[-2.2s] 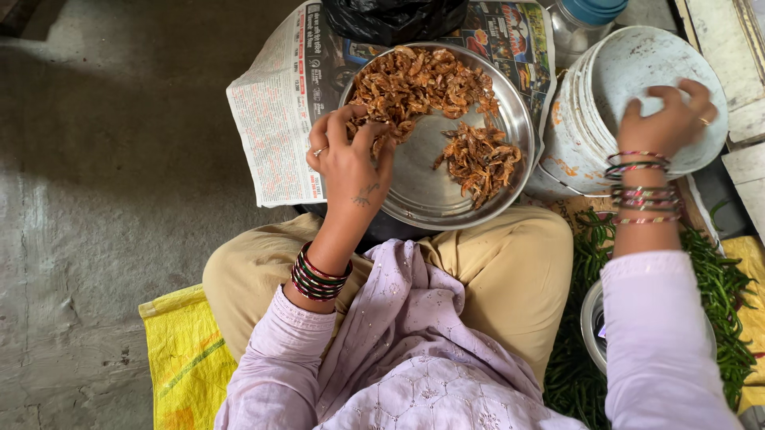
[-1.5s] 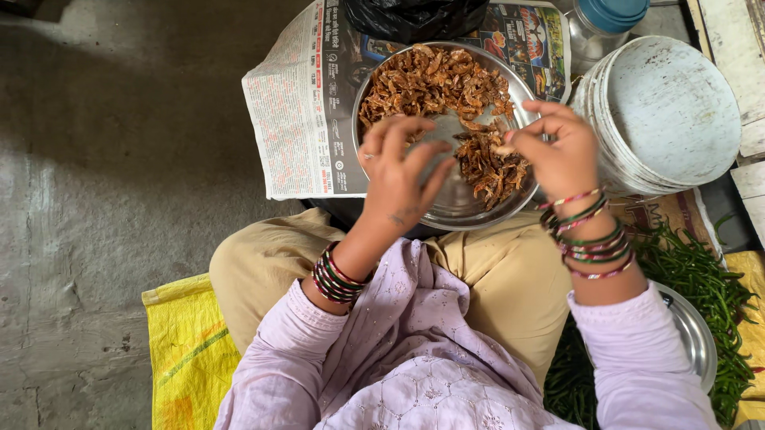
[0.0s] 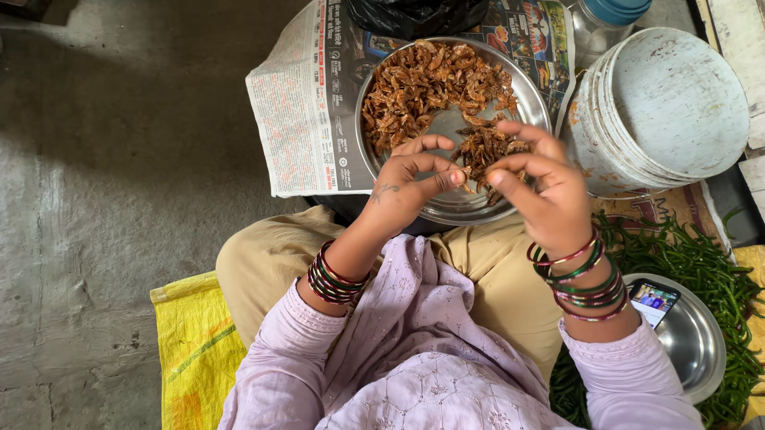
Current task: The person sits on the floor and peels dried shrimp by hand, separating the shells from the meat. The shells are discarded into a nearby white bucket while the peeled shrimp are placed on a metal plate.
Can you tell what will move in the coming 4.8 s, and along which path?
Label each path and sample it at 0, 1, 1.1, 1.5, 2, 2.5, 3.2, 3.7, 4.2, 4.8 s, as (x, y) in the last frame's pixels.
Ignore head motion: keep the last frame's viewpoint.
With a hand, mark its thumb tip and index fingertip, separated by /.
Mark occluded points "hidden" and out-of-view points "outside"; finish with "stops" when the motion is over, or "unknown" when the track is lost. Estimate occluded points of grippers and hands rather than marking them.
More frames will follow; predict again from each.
small dried shrimp: (471, 177) (468, 178) (469, 177) (471, 181) (464, 175) (421, 140) hidden hidden hidden hidden
left hand: (458, 181)/(457, 175) (459, 178)/(456, 173) (458, 179)/(455, 172) (464, 183)/(459, 175) (457, 179)/(453, 172) (421, 149)/(418, 145) (404, 145)/(400, 136) (440, 158)/(437, 141) (455, 181)/(453, 169) (456, 175)/(454, 165)
right hand: (494, 178)/(490, 171) (484, 181)/(477, 178) (483, 183)/(480, 180) (488, 173)/(481, 168) (472, 188)/(472, 180) (620, 111)/(624, 109) (507, 128)/(511, 122) (492, 150)/(492, 142) (474, 179)/(476, 174) (474, 173)/(474, 169)

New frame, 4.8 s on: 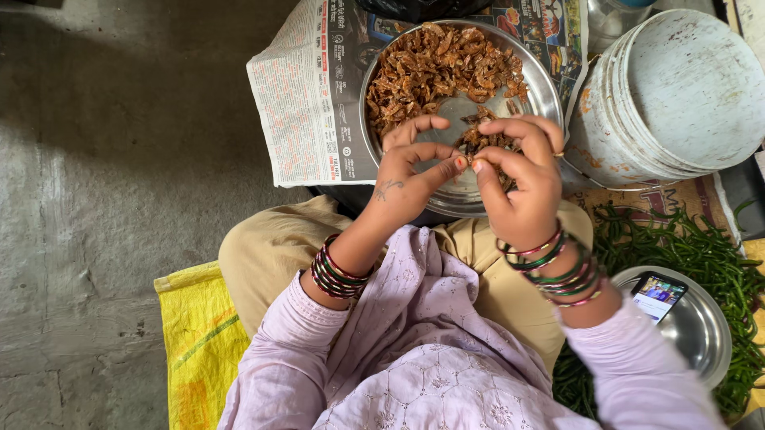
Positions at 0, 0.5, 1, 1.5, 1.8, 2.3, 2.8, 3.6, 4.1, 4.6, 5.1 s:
small dried shrimp: hidden hidden hidden hidden hidden hidden hidden hidden hidden (459, 143) (435, 123)
left hand: (461, 167)/(459, 157) (462, 165)/(458, 156) (461, 163)/(460, 156) (458, 163)/(457, 157) (458, 159)/(457, 153) (455, 156)/(452, 151) (458, 163)/(459, 158) (408, 131)/(403, 122) (425, 139)/(416, 134) (454, 160)/(451, 150) (437, 133)/(427, 129)
right hand: (481, 165)/(480, 162) (475, 161)/(476, 157) (484, 161)/(474, 158) (475, 164)/(469, 162) (473, 169)/(472, 166) (471, 176)/(474, 170) (483, 170)/(475, 165) (676, 109)/(678, 101) (510, 113)/(520, 111) (466, 146)/(456, 139) (522, 224)/(512, 233)

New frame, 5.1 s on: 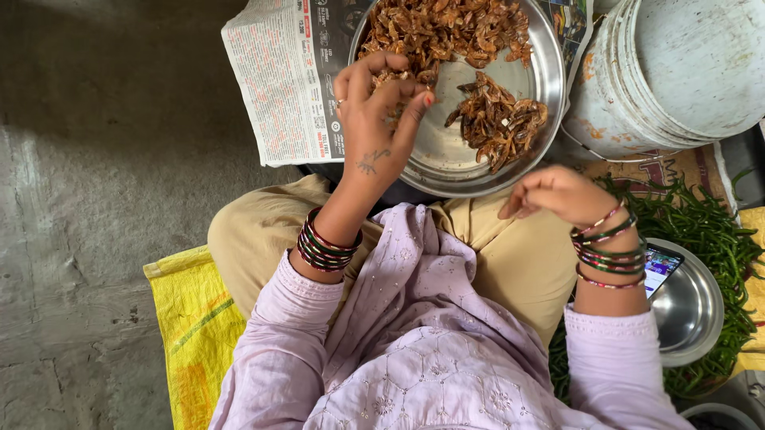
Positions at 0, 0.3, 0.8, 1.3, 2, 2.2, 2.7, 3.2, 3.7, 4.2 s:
small dried shrimp: (428, 86) (427, 77) (434, 76) (441, 87) (453, 120) (456, 125) (459, 122) (462, 130) stops
left hand: (430, 98)/(420, 93) (425, 85)/(416, 82) (431, 88)/(421, 86) (435, 101)/(425, 97) (447, 133)/(444, 123) (451, 139)/(446, 128) (458, 133)/(455, 121) (458, 138)/(452, 128) (452, 131)/(446, 126) (455, 134)/(454, 127)
right hand: (521, 195)/(510, 204) (526, 202)/(497, 182) (548, 183)/(532, 180) (549, 166)/(557, 150) (501, 138)/(496, 126) (468, 135)/(467, 124) (486, 118)/(477, 118) (471, 139)/(473, 133) (477, 141)/(476, 135) (478, 134)/(474, 133)

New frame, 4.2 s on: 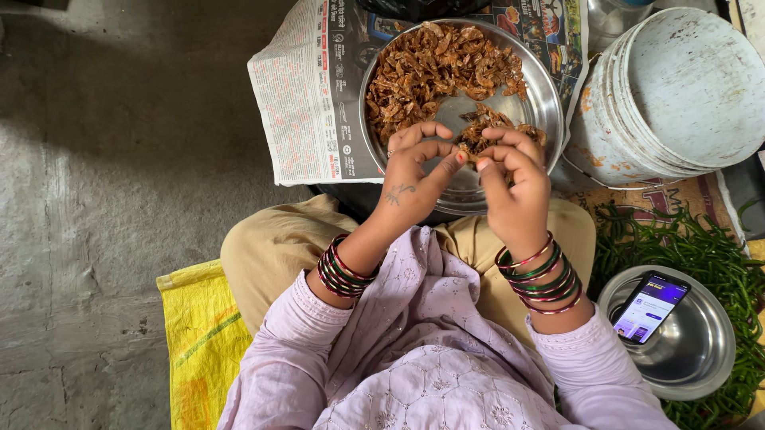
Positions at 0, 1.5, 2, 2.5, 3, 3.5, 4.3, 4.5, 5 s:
small dried shrimp: hidden (501, 166) (481, 171) (474, 166) (473, 163) (476, 164) (471, 171) (475, 170) (434, 122)
left hand: (460, 161)/(459, 154) (443, 150)/(441, 136) (473, 173)/(471, 160) (464, 174)/(467, 162) (466, 166)/(463, 158) (468, 166)/(469, 158) (466, 166)/(468, 164) (467, 169)/(471, 165) (423, 123)/(428, 119)
right hand: (481, 162)/(477, 160) (513, 170)/(514, 163) (496, 174)/(489, 161) (486, 173)/(486, 164) (516, 156)/(514, 134) (481, 176)/(479, 166) (474, 183)/(480, 175) (475, 184)/(473, 181) (639, 112)/(635, 113)

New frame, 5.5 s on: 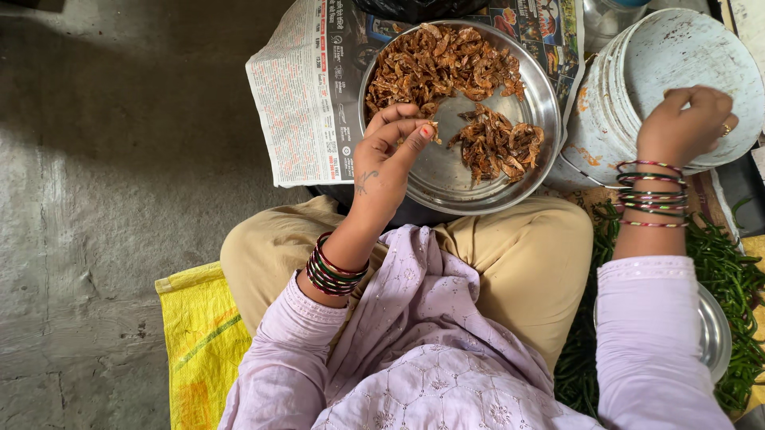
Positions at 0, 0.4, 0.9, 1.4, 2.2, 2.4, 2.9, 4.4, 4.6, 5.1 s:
small dried shrimp: (434, 131) (450, 146) (408, 116) hidden hidden hidden hidden hidden hidden hidden
small dried shrimp: hidden hidden hidden hidden (495, 159) (492, 152) (479, 163) (472, 166) (472, 164) (470, 173)
left hand: (428, 133)/(430, 128) (444, 148)/(445, 141) (409, 120)/(408, 118) (401, 126)/(397, 119) (436, 153)/(434, 141) (437, 154)/(436, 141) (456, 165)/(462, 154) (461, 171)/(466, 168) (459, 171)/(466, 169) (462, 173)/(460, 165)
right hand: (678, 101)/(671, 96) (456, 172)/(464, 153) (531, 143)/(530, 143) (645, 125)/(641, 120) (501, 168)/(493, 154) (494, 161)/(492, 149) (491, 165)/(488, 160) (474, 183)/(483, 166) (471, 184)/(482, 171) (474, 183)/(478, 178)

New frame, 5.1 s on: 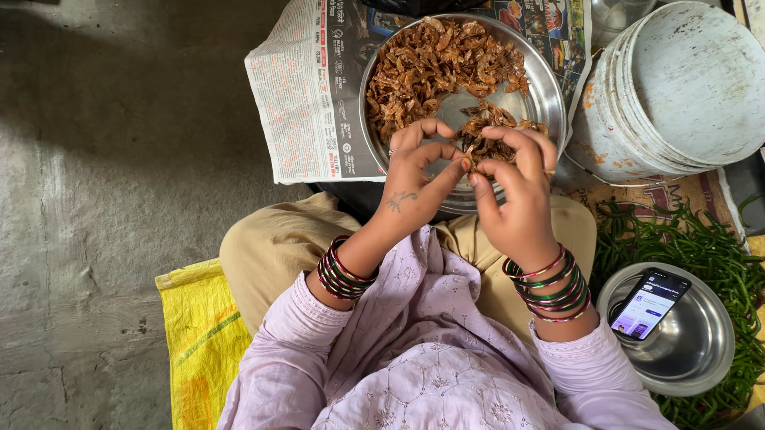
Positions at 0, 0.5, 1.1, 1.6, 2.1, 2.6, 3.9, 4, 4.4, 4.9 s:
small dried shrimp: (470, 167) (473, 163) (462, 153) (462, 156) (470, 168) (473, 170) (464, 159) (436, 130) hidden hidden
left hand: (461, 168)/(460, 160) (464, 165)/(464, 158) (460, 165)/(458, 155) (455, 168)/(452, 162) (468, 176)/(463, 168) (468, 182)/(462, 172) (452, 161)/(455, 158) (430, 140)/(432, 138) (398, 113)/(390, 111) (404, 120)/(396, 112)
right hand: (473, 177)/(478, 172) (478, 178)/(483, 173) (496, 178)/(502, 183) (674, 96)/(677, 100) (545, 150)/(558, 135) (486, 170)/(489, 166) (631, 122)/(633, 116) (695, 91)/(698, 86) (705, 96)/(720, 76) (456, 174)/(461, 169)

